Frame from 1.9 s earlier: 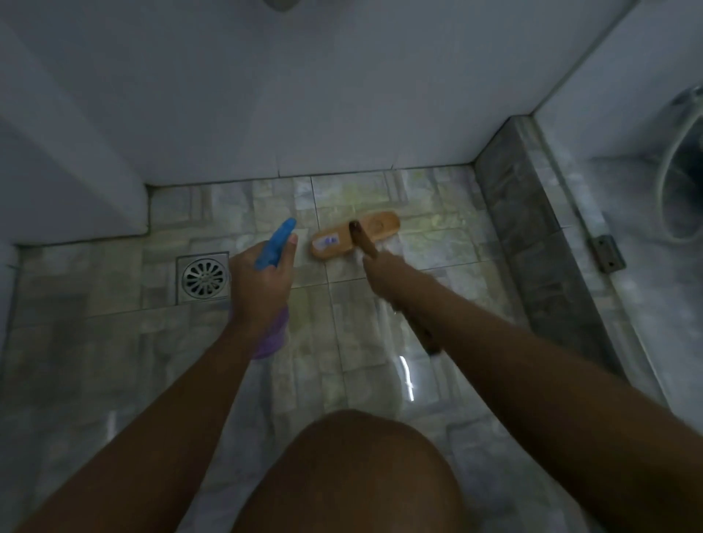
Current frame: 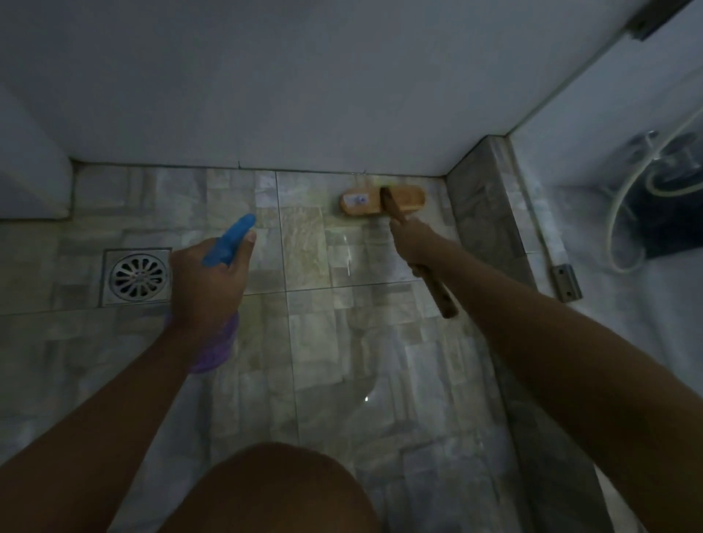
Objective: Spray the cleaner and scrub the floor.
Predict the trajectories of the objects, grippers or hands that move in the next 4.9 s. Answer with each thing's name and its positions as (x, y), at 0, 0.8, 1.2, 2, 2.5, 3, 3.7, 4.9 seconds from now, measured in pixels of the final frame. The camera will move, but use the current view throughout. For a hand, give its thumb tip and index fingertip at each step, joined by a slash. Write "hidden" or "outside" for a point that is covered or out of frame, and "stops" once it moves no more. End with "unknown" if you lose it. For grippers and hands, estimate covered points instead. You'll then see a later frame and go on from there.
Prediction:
purple spray bottle with blue nozzle: (215, 302) (210, 304) (217, 306) (215, 327) (139, 367) (93, 336) (92, 333) (148, 329)
wooden scrub brush with handle: (395, 214) (439, 228) (375, 223) (392, 285) (389, 286) (308, 254) (315, 217) (372, 237)
left hand: (250, 234)/(233, 275) (234, 234)/(228, 271) (248, 239)/(231, 276) (267, 266)/(241, 296) (204, 302)/(172, 333) (116, 268)/(112, 300) (145, 258)/(127, 299) (212, 262)/(179, 289)
right hand: (395, 219)/(398, 238) (435, 235)/(436, 243) (377, 231)/(377, 249) (388, 294)/(393, 314) (384, 297)/(390, 317) (307, 267)/(313, 279) (315, 231)/(317, 246) (369, 252)/(369, 266)

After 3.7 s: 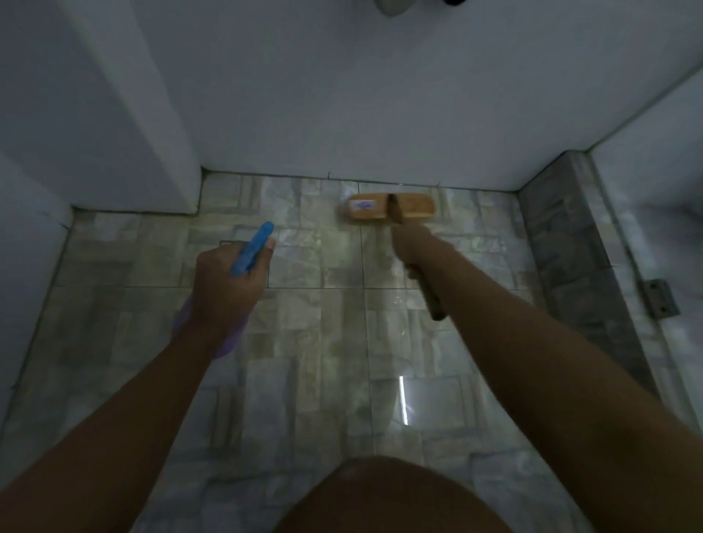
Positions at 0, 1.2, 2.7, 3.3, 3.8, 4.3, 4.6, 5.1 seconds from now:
purple spray bottle with blue nozzle: (225, 299) (264, 301) (320, 256) (326, 255) (323, 257) (335, 259) stops
wooden scrub brush with handle: (398, 220) (451, 240) (508, 226) (522, 259) (490, 260) (485, 252) stops
left hand: (268, 242)/(251, 275) (317, 250)/(289, 271) (347, 199)/(333, 227) (365, 205)/(345, 232) (358, 208)/(340, 234) (400, 244)/(369, 251) (390, 238)/(365, 247) (383, 229)/(356, 240)
right hand: (397, 232)/(397, 247) (447, 255)/(445, 268) (505, 231)/(511, 234) (525, 266)/(526, 281) (486, 269)/(489, 287) (483, 262)/(479, 275) (482, 265)/(478, 281) (485, 259)/(480, 273)

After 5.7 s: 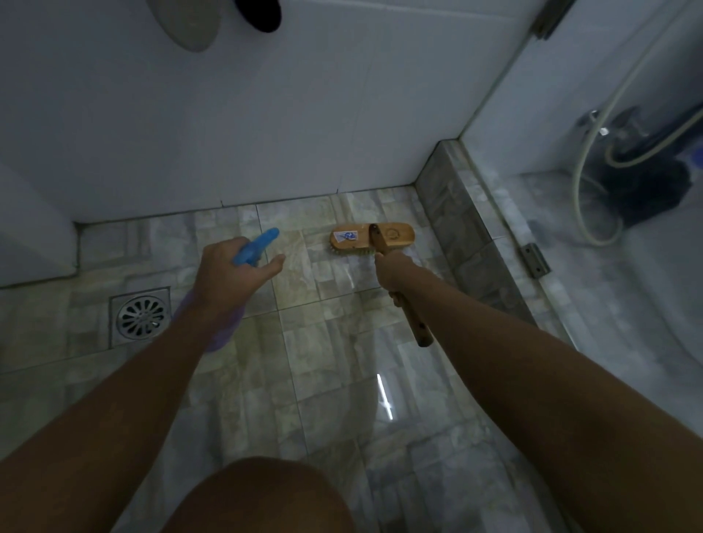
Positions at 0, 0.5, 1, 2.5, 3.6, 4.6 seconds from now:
purple spray bottle with blue nozzle: (225, 297) (203, 295) (206, 292) outside outside outside
wooden scrub brush with handle: (381, 247) (362, 305) (325, 252) (119, 451) outside (73, 411)
left hand: (280, 256)/(252, 272) (217, 237)/(211, 262) (223, 234)/(216, 260) outside outside outside
right hand: (381, 256)/(383, 267) (370, 319)/(378, 336) (324, 264)/(331, 279) (133, 461)/(163, 445) outside (82, 424)/(127, 415)

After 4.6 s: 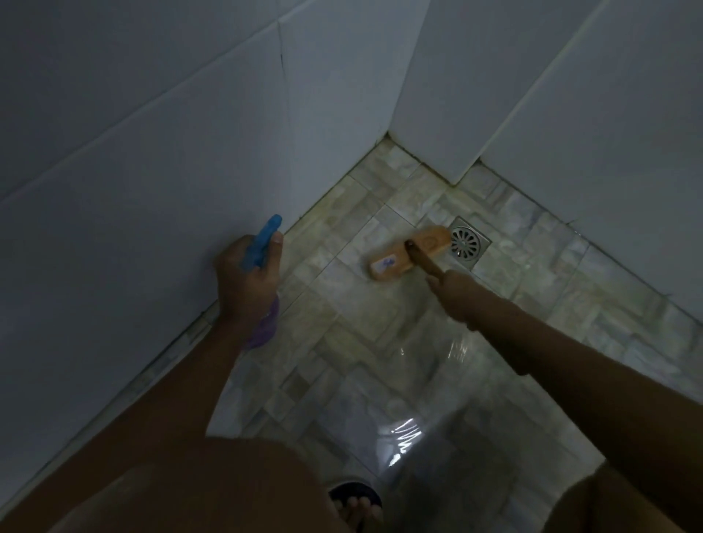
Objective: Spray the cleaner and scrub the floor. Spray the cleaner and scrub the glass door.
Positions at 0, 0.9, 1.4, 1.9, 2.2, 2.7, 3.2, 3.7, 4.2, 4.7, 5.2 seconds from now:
purple spray bottle with blue nozzle: (259, 291) (340, 283) (487, 305) (554, 320) (550, 321) (552, 320) (556, 324) outside hidden hidden hidden
wooden scrub brush with handle: (425, 263) (508, 290) (622, 401) (622, 419) (649, 403) (657, 405) (658, 431) outside hidden hidden hidden
left hand: (276, 236)/(269, 264) (369, 233)/(354, 259) (556, 292)/(514, 298) (619, 316)/(580, 317) (604, 312)/(572, 317) (606, 312)/(576, 319) (607, 311)/(577, 321) outside unknown
right hand: (427, 274)/(437, 293) (505, 296)/(506, 320) (618, 405)/(603, 427) (619, 425)/(599, 442) (646, 410)/(614, 424) (653, 415)/(620, 427) (650, 445)/(617, 453) outside unknown

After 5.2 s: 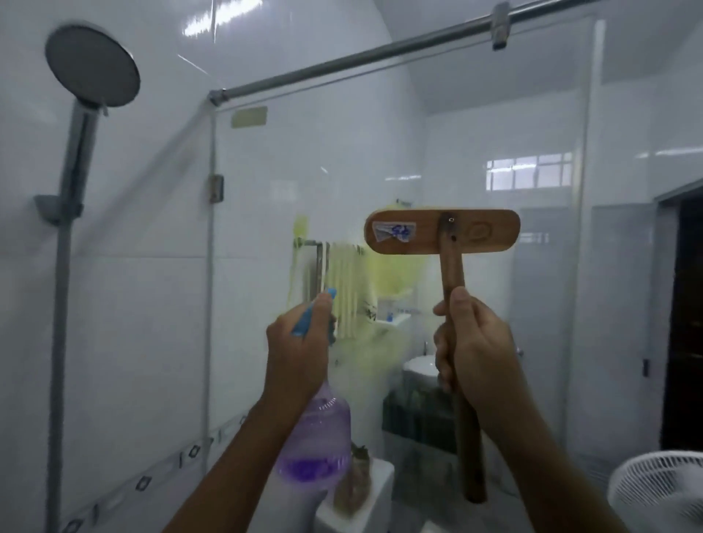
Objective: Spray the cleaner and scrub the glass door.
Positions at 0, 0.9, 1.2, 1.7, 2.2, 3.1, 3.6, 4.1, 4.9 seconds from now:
purple spray bottle with blue nozzle: (314, 407) (315, 355) (312, 350) (315, 340) (309, 330) (293, 363) (294, 370) (286, 390) (279, 348)
wooden scrub brush with handle: (451, 269) (440, 232) (437, 231) (436, 220) (432, 220) (406, 312) (407, 317) (415, 330) (422, 199)
left hand: (320, 293)/(332, 329) (337, 253)/(345, 286) (342, 248)/(346, 285) (343, 232)/(347, 274) (340, 225)/(345, 265) (317, 250)/(323, 289) (317, 252)/(323, 291) (320, 268)/(321, 306) (320, 238)/(326, 282)
right hand: (459, 292)/(433, 313) (436, 239)/(427, 261) (434, 238)/(424, 260) (435, 226)/(424, 251) (431, 226)/(421, 251) (398, 327)/(395, 347) (401, 329)/(400, 353) (414, 341)/(412, 364) (417, 193)/(415, 224)

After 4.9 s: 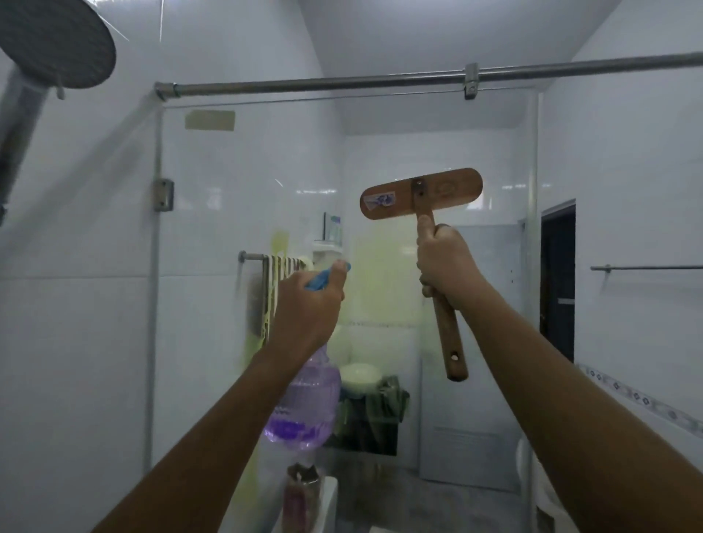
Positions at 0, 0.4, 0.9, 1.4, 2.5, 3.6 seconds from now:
purple spray bottle with blue nozzle: (304, 371) (307, 390) (310, 405) (306, 399) (271, 413) (280, 395)
wooden scrub brush with handle: (425, 219) (421, 313) (407, 312) (404, 314) (384, 251) (387, 240)
left hand: (348, 254)/(342, 298) (333, 272)/(334, 310) (326, 283)/(326, 319) (324, 278)/(321, 314) (301, 295)/(304, 327) (305, 279)/(308, 314)
right hand: (424, 213)/(415, 241) (419, 315)/(418, 338) (406, 317)/(405, 338) (403, 319)/(407, 339) (383, 255)/(390, 276) (387, 243)/(391, 265)

